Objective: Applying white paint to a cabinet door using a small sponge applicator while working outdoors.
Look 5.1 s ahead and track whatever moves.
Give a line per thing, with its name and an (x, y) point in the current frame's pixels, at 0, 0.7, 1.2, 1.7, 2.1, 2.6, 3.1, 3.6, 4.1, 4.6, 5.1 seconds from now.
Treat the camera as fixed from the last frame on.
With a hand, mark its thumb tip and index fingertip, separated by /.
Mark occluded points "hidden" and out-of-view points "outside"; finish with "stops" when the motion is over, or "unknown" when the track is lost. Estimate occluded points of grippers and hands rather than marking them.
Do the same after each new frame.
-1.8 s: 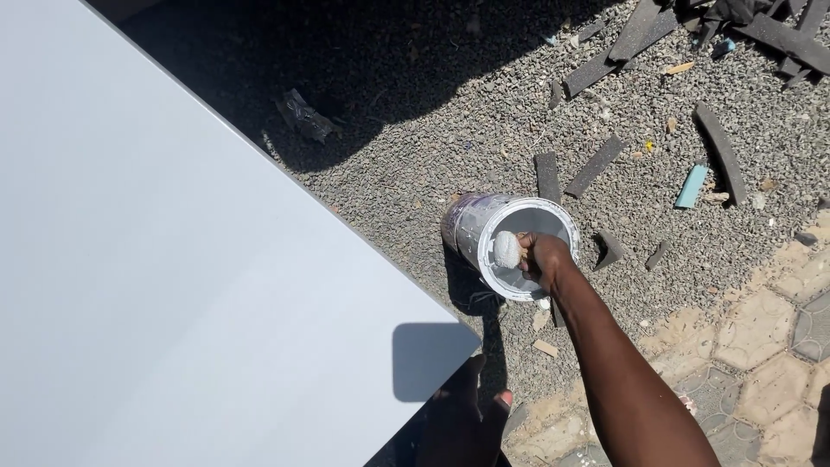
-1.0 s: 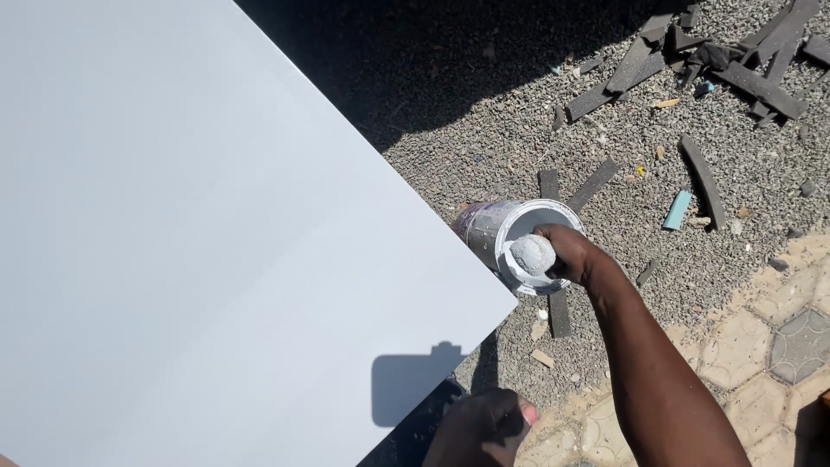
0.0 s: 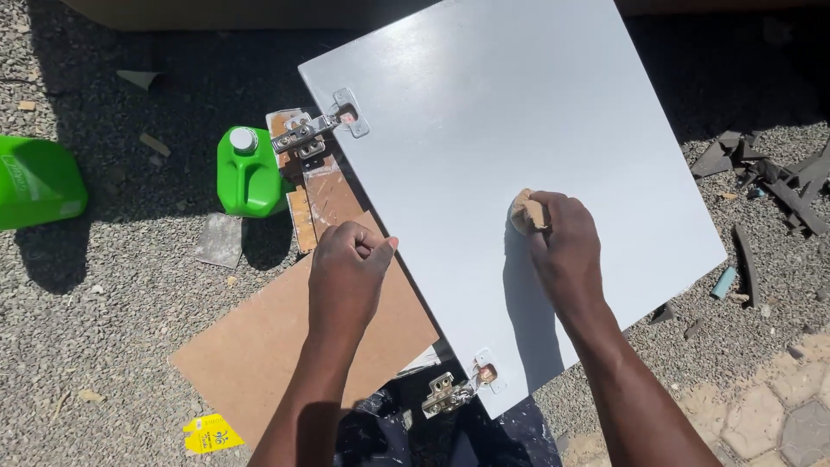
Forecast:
small tan sponge applicator with white paint: (525, 213) (567, 229) (433, 296) (671, 170) (492, 271) (412, 302) (623, 183) (696, 149) (453, 253) (536, 187) (660, 139)
left hand: (386, 246)/(375, 250) (477, 177)/(443, 218) (463, 158)/(424, 219) (461, 161)/(418, 221) (466, 164)/(422, 224) (467, 165)/(423, 226) (464, 166)/(425, 227) (467, 167)/(430, 224) (451, 171)/(425, 223) (449, 166)/(421, 231) (446, 169)/(416, 235)
right hand: (530, 218)/(537, 202) (572, 241)/(572, 219) (449, 301)/(449, 287) (674, 171)/(672, 167) (504, 283)/(502, 260) (424, 311)/(428, 285) (623, 193)/(623, 187) (691, 157)/(696, 149) (473, 260)/(471, 254) (539, 195)/(541, 194) (656, 137)/(665, 135)

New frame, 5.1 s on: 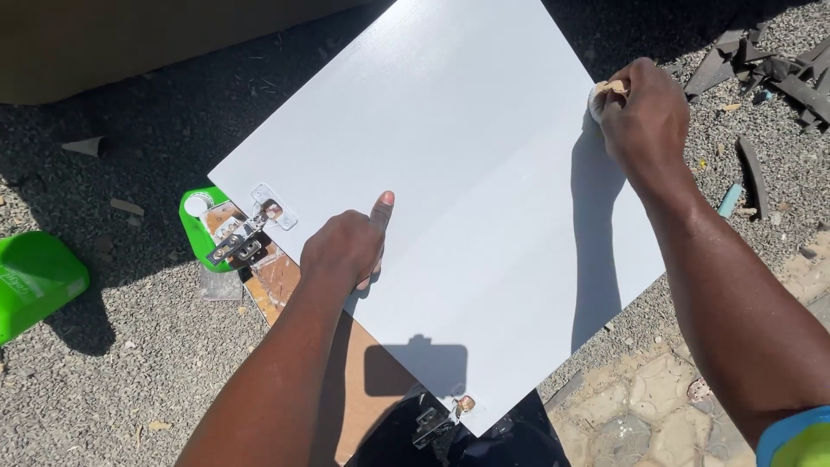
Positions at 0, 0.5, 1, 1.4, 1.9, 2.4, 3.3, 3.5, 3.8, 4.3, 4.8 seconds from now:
small tan sponge applicator with white paint: (606, 99) (489, 245) (463, 416) (428, 427) (452, 397) (462, 392) (440, 366) (418, 381) (458, 400) (503, 410) (595, 335)
left hand: (384, 194)/(371, 268) (381, 177)/(376, 237) (380, 373)/(348, 431) (446, 451)/(421, 432) (459, 418)/(451, 399) (467, 404)/(458, 399) (445, 392)/(443, 395) (418, 395)/(413, 394) (479, 427)/(461, 410) outside/(532, 464) (587, 410)/(586, 442)
right hand: (601, 98)/(611, 93) (508, 241)/(505, 232) (474, 438)/(479, 426) (434, 461)/(438, 439) outside/(473, 449) outside/(487, 452) outside/(495, 454) outside/(500, 456) outside/(482, 453) (527, 430)/(501, 421) (617, 356)/(612, 346)

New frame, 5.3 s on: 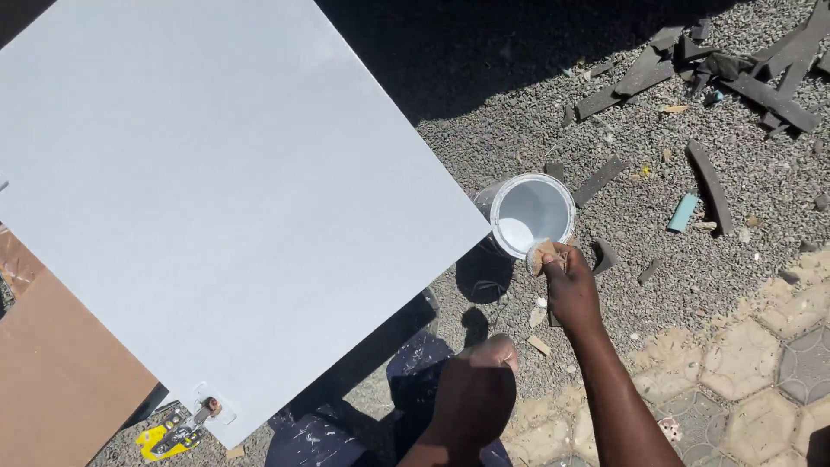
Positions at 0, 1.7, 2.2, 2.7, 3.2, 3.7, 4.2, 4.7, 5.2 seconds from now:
small tan sponge applicator with white paint: (542, 257) (508, 232) (512, 231) (594, 218) (291, 219) (137, 168) (164, 130) outside (207, 153)
right hand: (548, 258)/(545, 251) (515, 221)/(511, 225) (511, 212)/(512, 226) (594, 193)/(577, 202) (303, 205)/(285, 201) (121, 171)/(149, 155) (163, 146)/(168, 116) outside (212, 165)/(204, 143)

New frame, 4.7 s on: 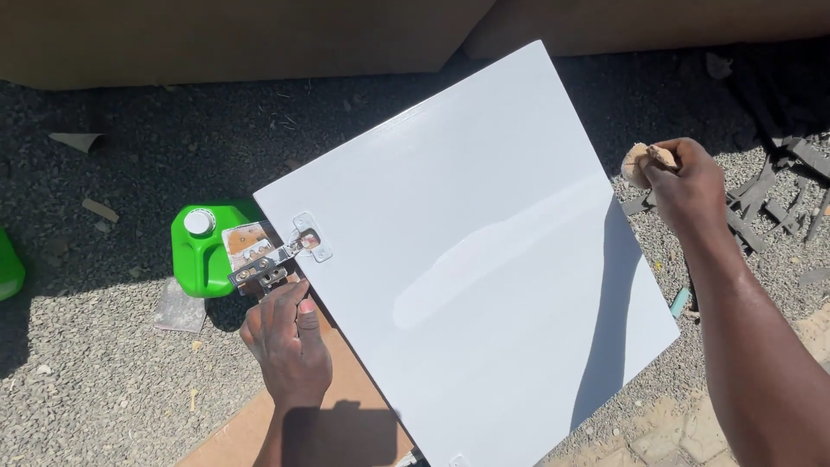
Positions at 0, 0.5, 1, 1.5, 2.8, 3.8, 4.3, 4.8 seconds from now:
small tan sponge applicator with white paint: (642, 163) (508, 248) (364, 332) (523, 226) (538, 185) (356, 267) (364, 306) (313, 249)
left hand: (308, 304)/(309, 283) (302, 301)/(314, 276) (287, 300)/(318, 273) (290, 319)/(313, 281) (295, 336)/(318, 298) (299, 305)/(308, 263) (286, 304)/(302, 263) (290, 303)/(298, 266)
right hand: (644, 160)/(650, 157) (512, 259)/(506, 238) (368, 360)/(368, 324) (527, 223)/(530, 221) (543, 180)/(548, 180) (359, 269)/(373, 262) (376, 323)/(358, 286) (323, 265)/(318, 247)

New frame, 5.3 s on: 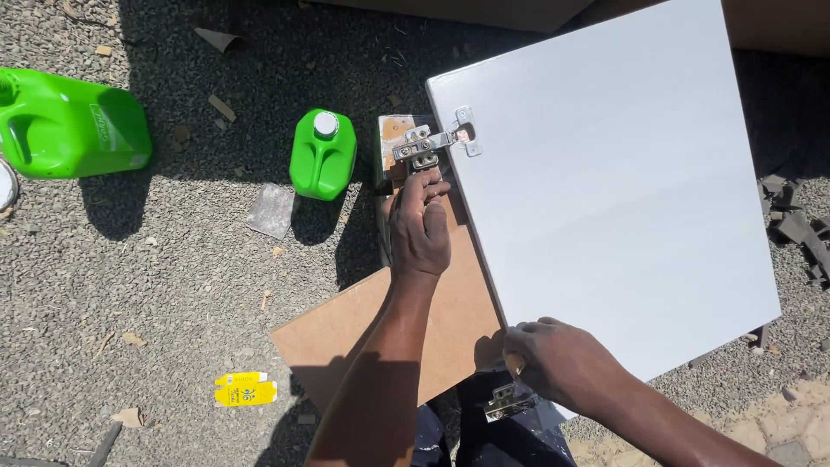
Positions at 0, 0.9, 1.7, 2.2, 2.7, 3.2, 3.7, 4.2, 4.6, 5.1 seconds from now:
small tan sponge applicator with white paint: (514, 355) (646, 411) (689, 326) (659, 311) (656, 324) (649, 330) (661, 331) (654, 334) (733, 321) (723, 215)
left hand: (432, 202)/(439, 172) (486, 357)/(495, 350) (752, 429)/(734, 395) (787, 394)/(722, 361) (745, 397)/(705, 362) (735, 396)/(698, 366) (741, 391)/(704, 369) (759, 390)/(733, 380) outside (499, 213)/(496, 219)
right hand: (518, 364)/(522, 369) (672, 418)/(649, 396) (694, 332)/(691, 323) (660, 309)/(655, 314) (666, 321)/(661, 319) (656, 326)/(647, 324) (664, 319)/(661, 329) (657, 323)/(659, 330) (747, 313)/(722, 308) (756, 219)/(719, 196)

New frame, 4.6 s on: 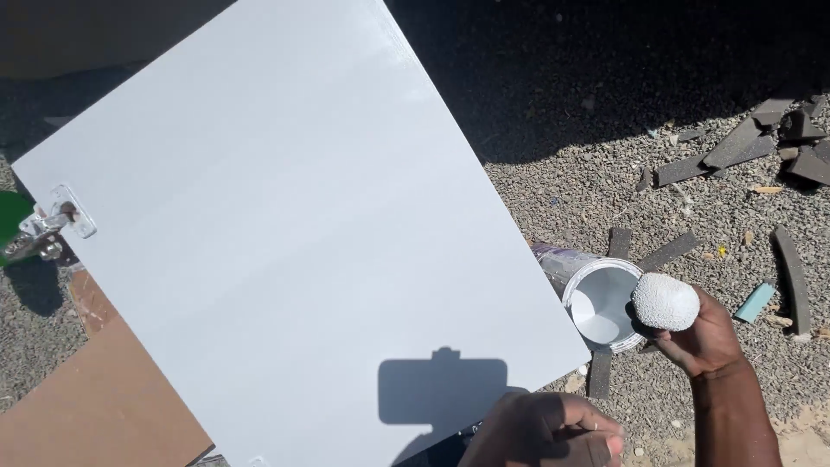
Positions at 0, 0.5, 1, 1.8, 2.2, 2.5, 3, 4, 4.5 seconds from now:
small tan sponge applicator with white paint: (665, 302) (307, 196) (171, 119) (174, 193) outside (152, 212) (381, 37) (303, 36) (165, 114)
left hand: (614, 440)/(603, 445) (58, 244)/(76, 247) (107, 182)/(101, 182) (122, 192)/(108, 186) (104, 198)/(104, 201) (126, 199)/(117, 205) (131, 198)/(131, 201) (42, 132)/(119, 145) (14, 145)/(129, 151)
right hand: (682, 290)/(655, 283) (322, 198)/(307, 169) (164, 132)/(178, 105) (174, 212)/(180, 181) outside (151, 228)/(163, 209) (385, 26)/(391, 16) (306, 46)/(311, 25) (167, 124)/(180, 119)

